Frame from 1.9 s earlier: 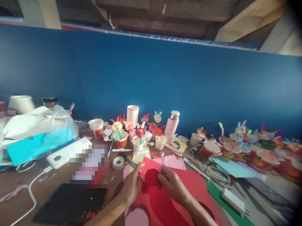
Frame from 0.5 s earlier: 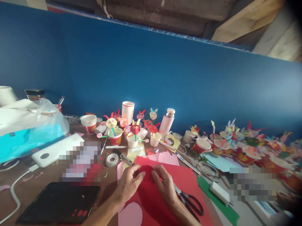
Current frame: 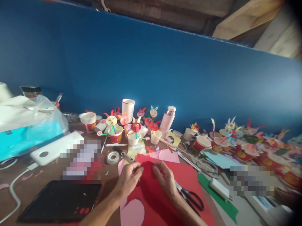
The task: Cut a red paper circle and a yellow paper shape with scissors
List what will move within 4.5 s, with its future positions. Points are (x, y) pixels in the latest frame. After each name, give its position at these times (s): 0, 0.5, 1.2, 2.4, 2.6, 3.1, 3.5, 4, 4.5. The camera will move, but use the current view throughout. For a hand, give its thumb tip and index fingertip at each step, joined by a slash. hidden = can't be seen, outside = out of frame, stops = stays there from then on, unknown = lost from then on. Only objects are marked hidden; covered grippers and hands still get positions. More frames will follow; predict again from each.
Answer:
red paper circle: (148, 170) (146, 170) (142, 182) (144, 188) hidden hidden hidden hidden hidden
left hand: (144, 166)/(142, 173) (141, 168)/(142, 173) (139, 201)/(143, 201) (148, 200)/(147, 199) (153, 208)/(148, 196) (155, 217)/(148, 195) (148, 200)/(144, 200) (137, 199)/(140, 206) (140, 200)/(142, 206)
right hand: (154, 166)/(152, 169) (153, 167)/(152, 171) (150, 175)/(149, 180) (152, 183)/(150, 189) (159, 172)/(156, 174) (169, 163)/(166, 161) (138, 169)/(137, 172) (127, 176)/(129, 174) (129, 167)/(128, 171)

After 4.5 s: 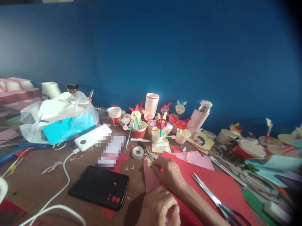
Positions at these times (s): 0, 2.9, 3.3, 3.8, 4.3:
yellow paper piece with cut-outs: (151, 161) (196, 200) (192, 196) (190, 196) (192, 203)
left hand: (171, 205)/(174, 214) (181, 222)/(175, 190) (185, 224)/(187, 213) outside/(187, 217) outside/(186, 218)
right hand: (156, 165)/(154, 169) (199, 225)/(196, 223) (199, 223)/(190, 217) (198, 224)/(190, 220) (220, 187)/(215, 186)

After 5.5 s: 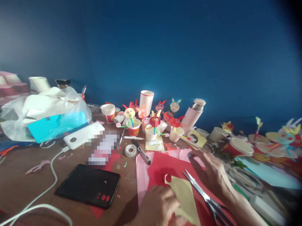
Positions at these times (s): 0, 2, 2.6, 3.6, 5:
white pen: (134, 138) hidden (190, 157) (187, 173) (183, 175)
small purple pen cap: hidden (144, 192) (149, 168) (162, 176) (163, 181)
left hand: (182, 220)/(180, 210) (142, 183)/(144, 191) (149, 166)/(149, 164) (162, 173)/(161, 175) (165, 178)/(164, 184)
right hand: (192, 159)/(189, 156) (125, 144)/(126, 139) (191, 159)/(189, 153) (192, 175)/(189, 171) (186, 174)/(182, 175)

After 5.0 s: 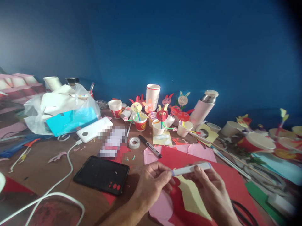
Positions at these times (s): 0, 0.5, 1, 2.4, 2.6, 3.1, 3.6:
white pen: (192, 169) (198, 145) (183, 145) hidden (186, 146) stops
small purple pen cap: (172, 173) (181, 141) (173, 139) hidden hidden (174, 139) (174, 139)
white glue stick: (162, 137) (162, 137) (162, 137) (162, 137) (174, 149) (186, 164) (177, 157)
left hand: (174, 170)/(173, 176) (159, 159)/(163, 167) (163, 162)/(166, 170) (168, 164)/(170, 173) (170, 158)/(168, 155) (185, 160)/(183, 155) (169, 151)/(168, 144)
right hand: (195, 167)/(192, 169) (206, 148)/(204, 147) (192, 145)/(188, 143) (173, 142)/(170, 142) (180, 154)/(176, 152) (189, 168)/(183, 164) (199, 168)/(195, 166)

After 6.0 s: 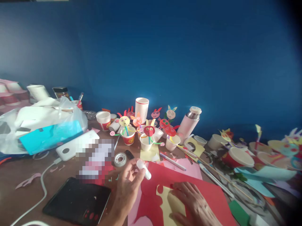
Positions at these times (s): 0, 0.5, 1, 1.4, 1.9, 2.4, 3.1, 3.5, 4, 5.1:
white glue stick: (144, 169) (146, 170) (147, 172) (147, 171) (150, 174) (152, 178) (151, 178) (159, 184) (161, 186) (158, 183)
left hand: (144, 167)/(141, 162) (146, 168)/(144, 158) (148, 170)/(146, 161) (148, 169)/(145, 160) (150, 172)/(147, 163) (153, 176)/(151, 171) (152, 174)/(150, 170) (160, 183)/(160, 177) (161, 187)/(162, 178) (159, 183)/(159, 172)
right hand: (175, 212)/(171, 194) (174, 208)/(171, 193) (176, 196)/(173, 193) (187, 187)/(185, 189) (199, 202)/(201, 207) (192, 197)/(195, 200) (195, 199)/(199, 203) (197, 198)/(201, 204) (195, 195)/(198, 199) (215, 204)/(220, 211)

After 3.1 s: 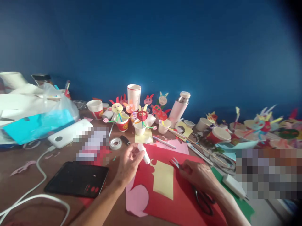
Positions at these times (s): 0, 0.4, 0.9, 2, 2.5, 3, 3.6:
white glue stick: (144, 154) (151, 158) (153, 160) (151, 158) (150, 157) (151, 158) (150, 160)
left hand: (144, 150)/(143, 148) (152, 157)/(152, 153) (153, 160)/(154, 154) (151, 157)/(151, 150) (150, 156)/(150, 148) (150, 157)/(152, 150) (153, 158)/(153, 156)
right hand: (182, 169)/(185, 172) (183, 168)/(187, 172) (182, 166)/(185, 169) (198, 170)/(201, 175) (202, 186)/(195, 179) (204, 187)/(198, 183) (188, 174)/(181, 170)

